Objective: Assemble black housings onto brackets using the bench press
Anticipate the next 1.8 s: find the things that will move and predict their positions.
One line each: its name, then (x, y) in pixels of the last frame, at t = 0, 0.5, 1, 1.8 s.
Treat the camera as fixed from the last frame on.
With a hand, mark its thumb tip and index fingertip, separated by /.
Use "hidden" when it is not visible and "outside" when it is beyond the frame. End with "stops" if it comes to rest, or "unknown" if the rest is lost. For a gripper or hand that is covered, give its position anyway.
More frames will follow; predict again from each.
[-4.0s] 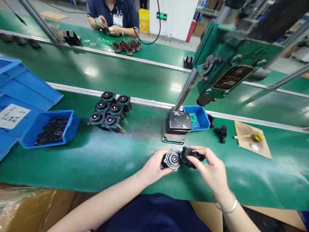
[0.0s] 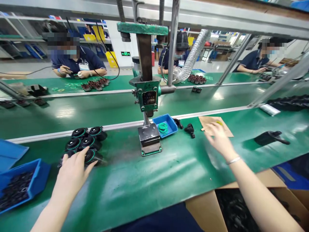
black cylindrical housing: (91, 157) (145, 169) (152, 169) (149, 171)
black bracket with spout: (190, 130) (190, 146) (158, 163) (153, 164)
left hand: (98, 157)/(94, 145) (148, 176)/(147, 159) (156, 176)/(151, 159) (156, 176)/(151, 158)
right hand: (207, 132)/(206, 125) (188, 144)/(190, 141) (161, 163)/(160, 158) (154, 168)/(150, 162)

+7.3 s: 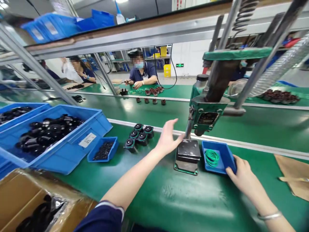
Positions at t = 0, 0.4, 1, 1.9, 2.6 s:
black cylindrical housing: (130, 145) (130, 145) (182, 184) (178, 185) (177, 185)
black bracket with spout: hidden (255, 179) (230, 207) (186, 182) (186, 182)
left hand: (182, 132)/(178, 118) (136, 148)/(125, 134) (183, 193)/(181, 172) (186, 198)/(183, 175) (186, 198)/(184, 175)
right hand: (227, 164)/(231, 154) (256, 177)/(253, 168) (232, 209)/(230, 197) (183, 185)/(188, 180) (183, 186)/(188, 181)

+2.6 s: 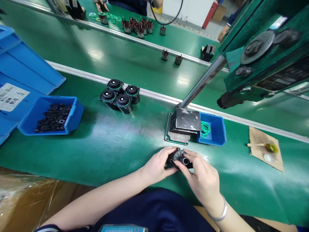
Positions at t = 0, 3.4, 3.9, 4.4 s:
black cylindrical housing: (170, 160) (194, 118) (194, 117) (195, 120)
black bracket with spout: (182, 159) (203, 113) (204, 112) (205, 116)
left hand: (177, 169)/(178, 149) (206, 127)/(203, 105) (206, 127)/(204, 105) (207, 132)/(205, 108)

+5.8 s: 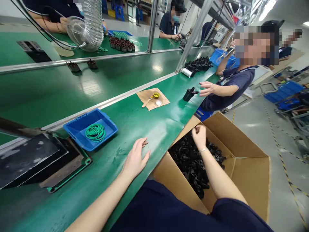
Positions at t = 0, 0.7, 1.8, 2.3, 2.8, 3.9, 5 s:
black cylindrical housing: outside outside outside outside outside (66, 216) (55, 230)
black bracket with spout: hidden hidden hidden hidden hidden (95, 184) (39, 231)
bunch of black brackets: hidden (179, 148) (118, 143) stops
left hand: (149, 151)/(148, 139) (148, 151)/(150, 144) (126, 156)/(118, 143) (82, 192)/(44, 188) outside (89, 214)/(53, 201) (86, 215)/(57, 205)
right hand: (193, 128)/(195, 124) (178, 148)/(180, 146) (188, 126)/(186, 123) unknown

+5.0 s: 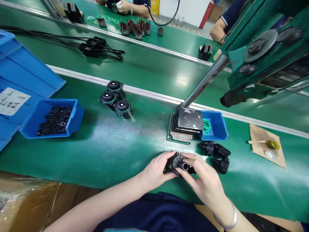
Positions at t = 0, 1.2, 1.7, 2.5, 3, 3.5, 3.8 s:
black cylindrical housing: (170, 165) (210, 121) (212, 121) (223, 140) (286, 175) outside outside
black bracket with spout: (182, 165) (225, 116) (226, 117) (239, 136) outside outside hidden
black cylindrical housing: (124, 108) (124, 108) (124, 108) (124, 108) (124, 108) (148, 134) (164, 150)
black bracket with spout: (221, 165) (221, 165) (221, 165) (221, 165) (221, 165) (221, 165) (230, 170)
left hand: (178, 174)/(177, 153) (210, 129)/(209, 106) (209, 128)/(208, 106) (213, 141)/(214, 118) (197, 156)/(209, 127) unknown

